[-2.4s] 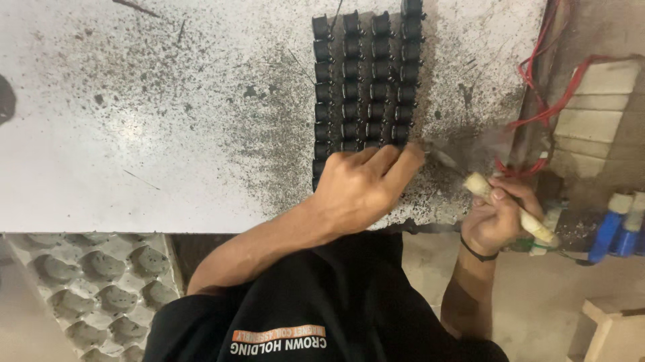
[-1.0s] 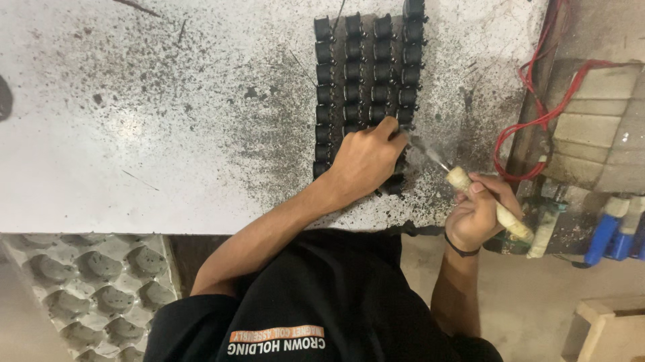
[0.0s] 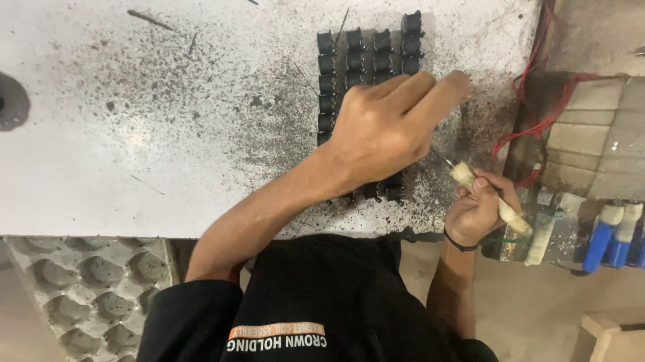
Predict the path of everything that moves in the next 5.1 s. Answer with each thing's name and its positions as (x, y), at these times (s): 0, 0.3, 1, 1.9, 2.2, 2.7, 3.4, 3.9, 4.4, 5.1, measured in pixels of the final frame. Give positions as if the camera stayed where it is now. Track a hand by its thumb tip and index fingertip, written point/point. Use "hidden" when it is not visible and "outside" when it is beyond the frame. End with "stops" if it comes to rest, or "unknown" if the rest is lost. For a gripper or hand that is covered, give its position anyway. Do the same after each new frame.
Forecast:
soldering iron with cream taped handle: (472, 182) (471, 179) (469, 176) (475, 174) (483, 169) (466, 158) (463, 160) (462, 158) (466, 156) (467, 141)
left hand: (419, 108)/(442, 95) (395, 138)/(403, 128) (399, 136)/(402, 130) (395, 133)/(401, 128) (397, 132)/(402, 124) (398, 105)/(412, 87) (398, 120)/(401, 115) (397, 114)/(404, 109) (397, 112)/(404, 105) (391, 100)/(401, 91)
right hand: (485, 183)/(481, 177) (483, 180)/(479, 176) (481, 175)/(475, 171) (485, 176)/(478, 172) (502, 173)/(498, 168) (479, 159)/(478, 154) (476, 161)/(471, 157) (476, 160)/(472, 156) (479, 158)/(476, 151) (483, 141)/(476, 136)

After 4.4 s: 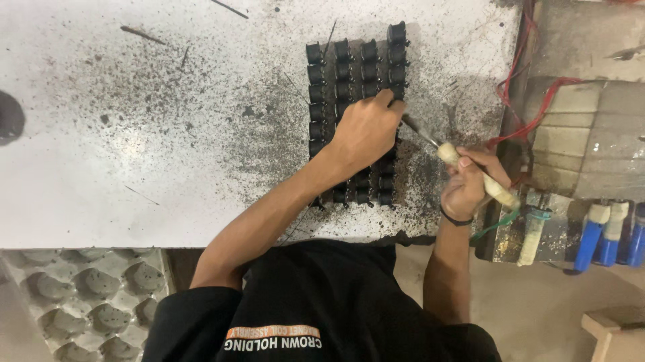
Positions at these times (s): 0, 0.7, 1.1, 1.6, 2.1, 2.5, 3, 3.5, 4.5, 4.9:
soldering iron with cream taped handle: (457, 160) (457, 145) (457, 143) (460, 141) (457, 140) (474, 122) (462, 120) (464, 118) (463, 117) (470, 100)
left hand: (388, 118)/(394, 111) (381, 106)/(391, 97) (389, 105)/(393, 101) (388, 102)/(392, 100) (389, 99)/(396, 93) (415, 76)/(431, 67) (384, 87)/(390, 80) (394, 79)/(396, 78) (391, 77)/(392, 76) (414, 20)/(423, 0)
right hand: (469, 162)/(466, 155) (473, 145)/(466, 139) (475, 142)/(469, 137) (477, 143)/(472, 140) (472, 141)/(467, 134) (495, 120)/(490, 118) (477, 124)/(472, 114) (482, 121)/(472, 113) (480, 119)/(471, 111) (487, 104)/(481, 95)

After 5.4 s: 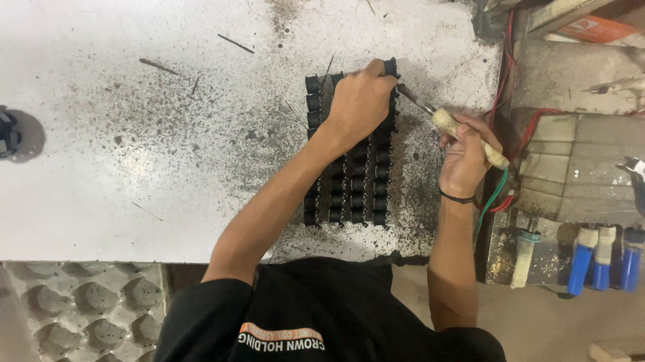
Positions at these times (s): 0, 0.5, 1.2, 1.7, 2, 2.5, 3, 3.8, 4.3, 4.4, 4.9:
soldering iron with cream taped handle: (451, 126) (451, 125) (452, 126) (457, 107) (452, 107) (450, 108) (450, 108) (451, 106) (469, 117) (480, 151) (582, 301)
thin solder wire: (398, 81) hidden hidden hidden hidden hidden hidden hidden (322, 60) (272, 78) hidden
right hand: (468, 127)/(461, 119) (470, 126)/(463, 119) (471, 125)/(463, 116) (471, 109)/(466, 99) (467, 110)/(461, 100) (465, 111)/(460, 100) (469, 112)/(463, 104) (463, 109)/(460, 100) (487, 121)/(481, 109) (496, 153)/(493, 139) (595, 312)/(582, 294)

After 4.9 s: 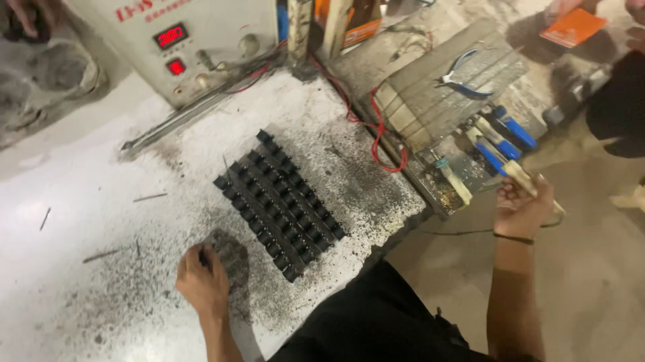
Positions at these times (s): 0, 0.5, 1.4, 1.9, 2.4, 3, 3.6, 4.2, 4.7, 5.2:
soldering iron with cream taped handle: (518, 175) (458, 150) (465, 154) stops
pair of white test probes with red leads: (405, 35) (405, 35) (405, 35) (405, 35) outside outside (404, 59) (438, 187) (482, 208) (506, 174)
left hand: (206, 247)/(204, 246) (208, 243)/(206, 244) (203, 246)/(198, 254) (198, 254)/(194, 254) (200, 249)/(193, 253) (200, 241)/(193, 245) (201, 245)/(202, 241) (393, 208)/(409, 206) (450, 302)/(476, 300) (428, 309)/(437, 309)
right hand: (541, 176)/(523, 171) (472, 153)/(459, 150) (525, 96)/(528, 72) (410, 52)/(399, 38) (411, 16)/(412, 3) outside (415, 32)/(399, 32) (448, 192)/(432, 173) (479, 214)/(477, 195) (502, 181)/(503, 171)

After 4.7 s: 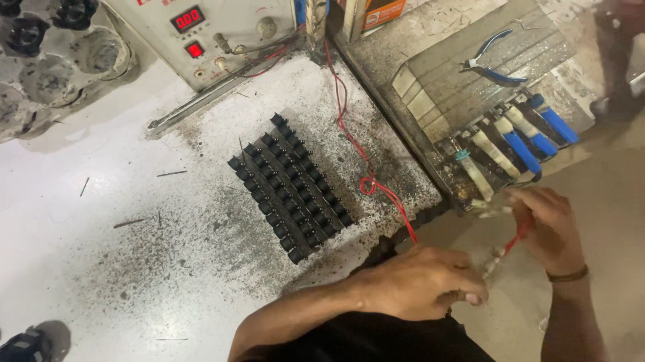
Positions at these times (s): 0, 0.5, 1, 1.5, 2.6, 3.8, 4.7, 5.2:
pair of white test probes with red leads: (501, 206) (532, 170) (397, 198) (388, 206) (380, 193) (361, 169) (353, 157) (346, 146)
left hand: (454, 300)/(482, 301) (436, 306)/(445, 307) (232, 273)/(244, 270) (206, 261)/(204, 269) stops
right hand: (502, 213)/(502, 192) (531, 179)/(533, 167) (394, 203)/(391, 196) (381, 211)/(378, 206) (372, 196)/(373, 189) (353, 169)/(354, 164) (345, 160)/(347, 152) (337, 149)/(338, 143)

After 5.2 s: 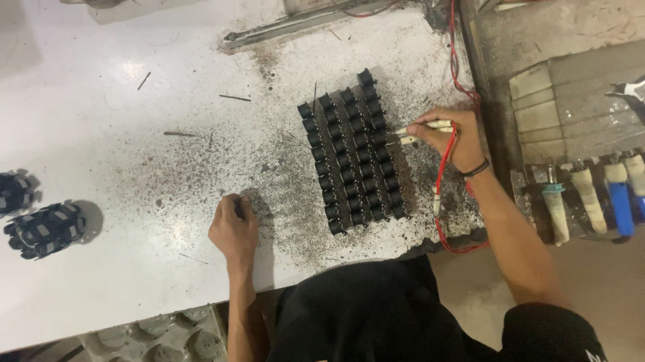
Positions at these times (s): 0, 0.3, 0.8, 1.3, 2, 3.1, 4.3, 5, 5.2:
pair of white test probes with red leads: (423, 131) (422, 110) (421, 92) (411, 77) (407, 65) (390, 96) (401, 130) (414, 161) (405, 162)
right hand: (410, 129)/(413, 123) (413, 112)/(417, 106) (412, 93)/(415, 88) (402, 76)/(406, 72) (394, 62)/(397, 59) (378, 96)/(382, 90) (394, 132)/(397, 126) (405, 160)/(409, 152) (395, 160)/(399, 153)

